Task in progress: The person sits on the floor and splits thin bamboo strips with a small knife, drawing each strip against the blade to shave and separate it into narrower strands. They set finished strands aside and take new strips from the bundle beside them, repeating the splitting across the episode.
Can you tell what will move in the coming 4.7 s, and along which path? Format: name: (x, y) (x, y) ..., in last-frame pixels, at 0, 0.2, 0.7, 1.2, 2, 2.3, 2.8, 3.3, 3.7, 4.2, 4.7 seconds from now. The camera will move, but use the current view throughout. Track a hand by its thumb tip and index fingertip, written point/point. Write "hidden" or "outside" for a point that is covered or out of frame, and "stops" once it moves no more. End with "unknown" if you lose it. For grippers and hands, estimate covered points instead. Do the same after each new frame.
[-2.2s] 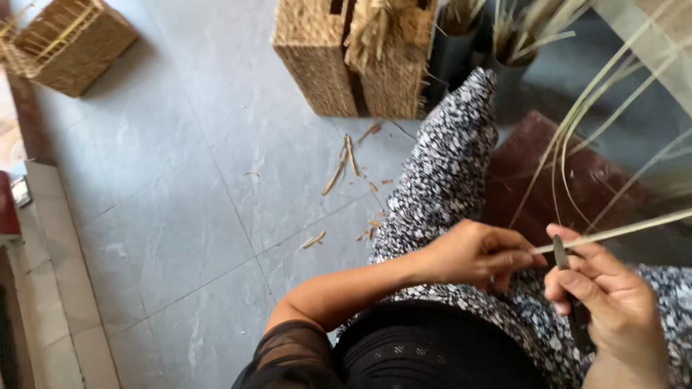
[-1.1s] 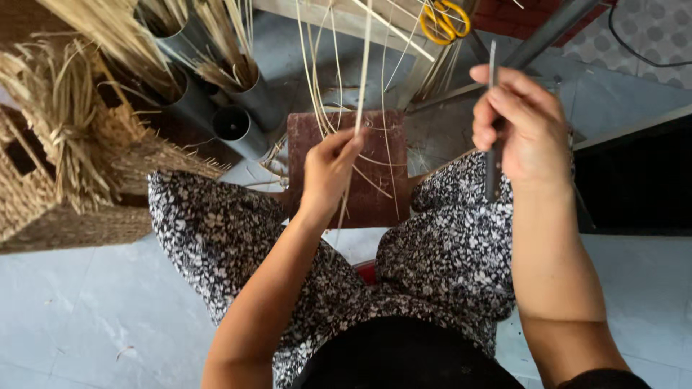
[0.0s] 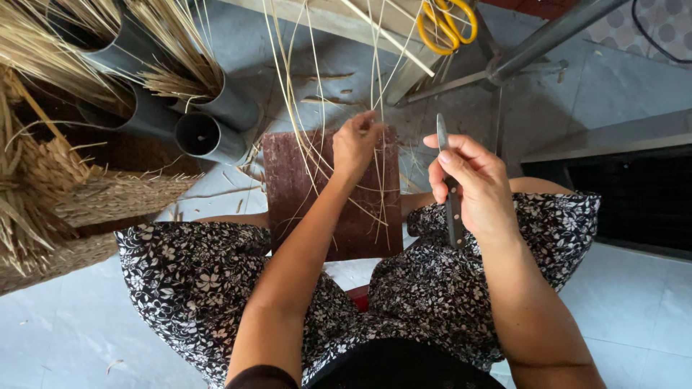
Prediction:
small dark-handled knife: (449, 182) (450, 184) (437, 189) (432, 187) (425, 185) (389, 215) (386, 243) (396, 256) (424, 231) (477, 201) (333, 315)
thin pale bamboo strip: (284, 78) (284, 78) (284, 78) (290, 77) (277, 69) (369, 121) (391, 161) (408, 217) (403, 258) (257, 207) (372, 235)
left hand: (383, 122)/(372, 108) (339, 107)/(333, 103) (310, 117)/(298, 123) (305, 117)/(296, 124) (269, 88)/(278, 88) (326, 175)/(331, 174) (318, 243)/(321, 237) (305, 333)/(305, 332) outside outside (292, 329)/(296, 323)
right hand: (444, 154)/(429, 144) (445, 157)/(430, 147) (427, 163)/(414, 153) (422, 162)/(407, 153) (414, 156)/(396, 146) (378, 198)/(356, 162) (374, 235)/(343, 197) (377, 238)/(355, 227) (421, 206)/(406, 181) (490, 168)/(485, 131) (316, 314)/(293, 301)

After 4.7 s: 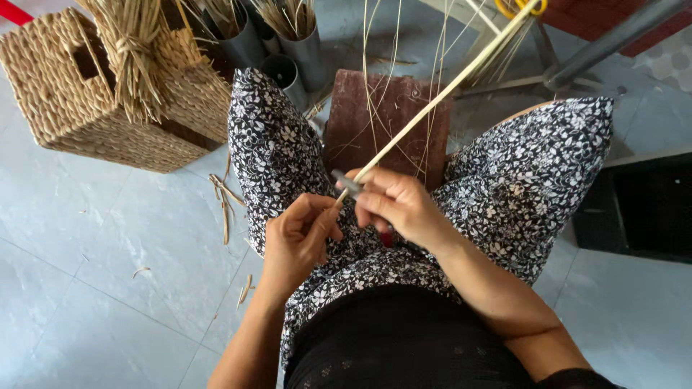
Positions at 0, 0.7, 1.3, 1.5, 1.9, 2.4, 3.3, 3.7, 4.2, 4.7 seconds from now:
small dark-handled knife: (373, 203) (514, 134) (385, 194) (398, 194) (455, 159) (470, 162) (475, 149) (416, 218) (403, 200) (419, 181)
thin pale bamboo strip: (435, 103) (445, 139) (430, 108) (438, 106) (453, 118) (421, 111) (214, 109) (38, 216) (348, 166) (365, 171)
left hand: (332, 212)/(336, 212) (303, 226)/(309, 227) (342, 209)/(347, 202) (339, 217)/(345, 217) (317, 231)/(326, 228) (308, 219)/(318, 218) (217, 187)/(228, 183) (66, 228)/(44, 208) (339, 168)/(342, 162) (340, 181)/(339, 165)
right hand: (359, 197)/(342, 182) (529, 98)/(524, 80) (371, 188)/(354, 175) (387, 177)/(373, 165) (451, 132)/(440, 120) (465, 136)/(459, 102) (476, 120)/(464, 96) (402, 204)/(377, 199) (395, 184)/(377, 157) (415, 170)/(393, 145)

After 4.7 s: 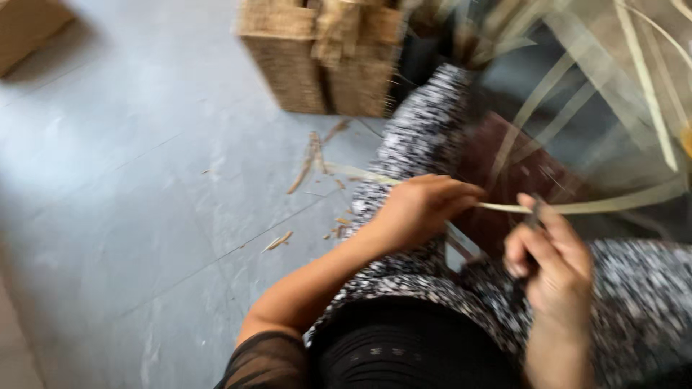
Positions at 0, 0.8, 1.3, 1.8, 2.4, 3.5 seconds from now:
small dark-handled knife: (532, 243) (530, 235) (576, 247) (530, 249) (498, 236) (487, 244)
thin pale bamboo strip: (492, 205) (443, 223) (422, 226) (448, 204) (470, 216) (466, 211)
left hand: (474, 200)/(481, 186) (419, 223)/(419, 230) (401, 224)/(398, 231) (419, 210)/(425, 215) (433, 223)/(432, 226) (436, 220)/(443, 215)
right hand: (536, 232)/(527, 199) (529, 218)/(530, 194) (585, 221)/(594, 198) (525, 232)/(528, 199) (490, 224)/(479, 208) (483, 234)/(476, 206)

